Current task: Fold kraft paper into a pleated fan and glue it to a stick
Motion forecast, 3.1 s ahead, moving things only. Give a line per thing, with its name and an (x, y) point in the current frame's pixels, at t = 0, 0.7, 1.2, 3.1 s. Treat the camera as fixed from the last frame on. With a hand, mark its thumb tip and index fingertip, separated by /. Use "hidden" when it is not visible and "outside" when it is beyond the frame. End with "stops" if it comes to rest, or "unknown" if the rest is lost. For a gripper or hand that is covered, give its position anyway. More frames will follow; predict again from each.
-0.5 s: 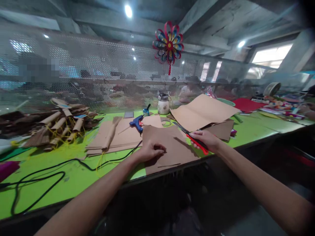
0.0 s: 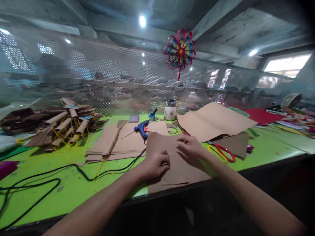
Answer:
large brown kraft paper sheet: (175, 154) (172, 149) (169, 152) (203, 125)
small kraft paper piece: (172, 175) (165, 175) (164, 176) (167, 164)
left hand: (169, 166)/(169, 167) (164, 158)/(161, 157) (153, 147)/(156, 146) (165, 161)/(167, 149)
right hand: (180, 143)/(179, 141) (167, 163)/(165, 155) (166, 176)/(165, 158) (217, 117)/(221, 115)

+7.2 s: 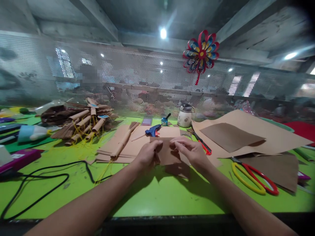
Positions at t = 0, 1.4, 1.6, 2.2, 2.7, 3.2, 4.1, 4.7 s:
small kraft paper piece: (167, 151) (173, 161) (173, 161) (172, 162) (173, 162) (175, 164) (170, 164) (171, 165)
left hand: (164, 142)/(167, 142) (170, 150)/(171, 145) (169, 150)/(170, 147) (170, 150)/(170, 147) (172, 149)/(172, 147) (172, 151)/(172, 147) (173, 150)/(172, 155) (172, 151)/(171, 154)
right hand: (178, 144)/(172, 144) (177, 148)/(176, 145) (177, 149)/(176, 146) (177, 150)/(175, 148) (176, 151)/(176, 147) (179, 150)/(179, 148) (176, 153)/(174, 150) (176, 154)/(174, 153)

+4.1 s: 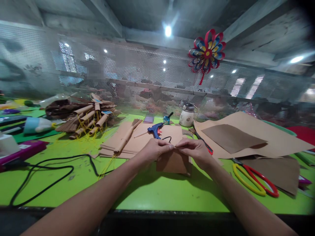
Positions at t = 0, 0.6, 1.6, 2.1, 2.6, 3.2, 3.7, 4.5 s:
small kraft paper piece: (173, 161) (174, 162) (175, 166) (181, 169) (178, 169) (181, 167) (177, 167) (177, 171)
left hand: (177, 148)/(175, 152) (175, 149)/(174, 152) (177, 151)/(169, 158) (179, 154)/(170, 158) (178, 154)/(170, 158) (178, 154)/(176, 157) (179, 155)/(174, 158) (180, 155)/(179, 160)
right hand: (179, 151)/(178, 148) (179, 151)/(177, 151) (178, 150)/(177, 149) (182, 150)/(182, 146) (183, 151)/(182, 148) (186, 148)/(185, 147) (182, 150)/(181, 148) (182, 153)/(182, 149)

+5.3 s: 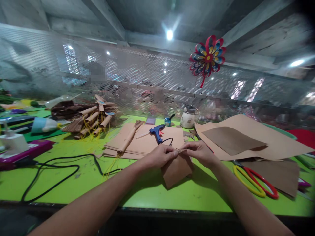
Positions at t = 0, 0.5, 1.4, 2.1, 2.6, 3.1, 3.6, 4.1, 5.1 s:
small kraft paper piece: (177, 169) (175, 170) (177, 170) (176, 171) (175, 171) (176, 171) (178, 165) (179, 162) (183, 161)
left hand: (182, 154)/(179, 160) (178, 154)/(177, 160) (179, 154)/(174, 161) (178, 156)/(173, 162) (178, 156)/(174, 160) (177, 156)/(173, 161) (179, 154)/(176, 161) (179, 152)/(176, 154) (173, 149)/(174, 148)

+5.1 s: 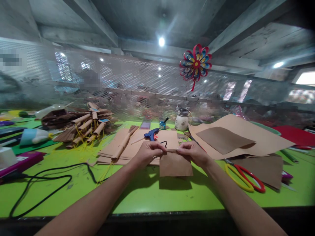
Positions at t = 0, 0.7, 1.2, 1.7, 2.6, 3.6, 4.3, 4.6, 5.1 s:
small kraft paper piece: (175, 163) (174, 163) (173, 165) (173, 167) (175, 169) (176, 174) (172, 172) (171, 171) (170, 160)
left hand: (165, 153)/(166, 152) (169, 153)/(166, 150) (167, 157)/(168, 154) (169, 157)/(168, 158) (169, 156)/(163, 164) (170, 163)/(167, 165) (166, 157)/(158, 163) (165, 158)/(160, 163) (164, 152)/(166, 155)
right hand: (178, 150)/(180, 155) (177, 152)/(178, 156) (171, 156)/(169, 160) (172, 157)/(173, 162) (172, 158)/(171, 161) (169, 161)/(172, 165) (173, 159)/(177, 162) (175, 160)/(178, 162) (179, 153)/(177, 157)

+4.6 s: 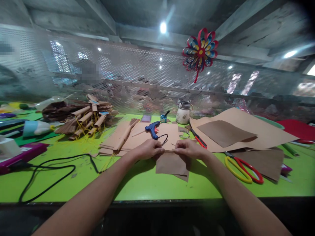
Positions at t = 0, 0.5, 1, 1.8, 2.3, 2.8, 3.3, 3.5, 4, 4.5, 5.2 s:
small kraft paper piece: (171, 163) (170, 152) (166, 181) stops
left hand: (165, 151)/(161, 155) (164, 144)/(166, 148) (161, 198)/(162, 200) (161, 190)/(163, 195) (165, 187)/(165, 188) (160, 187)/(162, 189) (161, 187)/(160, 193) (162, 188)/(165, 189) (162, 192)/(167, 196) (161, 194)/(163, 196) (155, 192)/(168, 195)
right hand: (175, 152)/(178, 154) (179, 145)/(177, 150) (178, 200)/(177, 203) (173, 189)/(174, 194) (173, 187)/(173, 191) (173, 189)/(172, 191) (174, 189)/(172, 190) (178, 188)/(175, 188) (181, 190)/(178, 190) (182, 190)/(176, 189) (181, 189)/(174, 190)

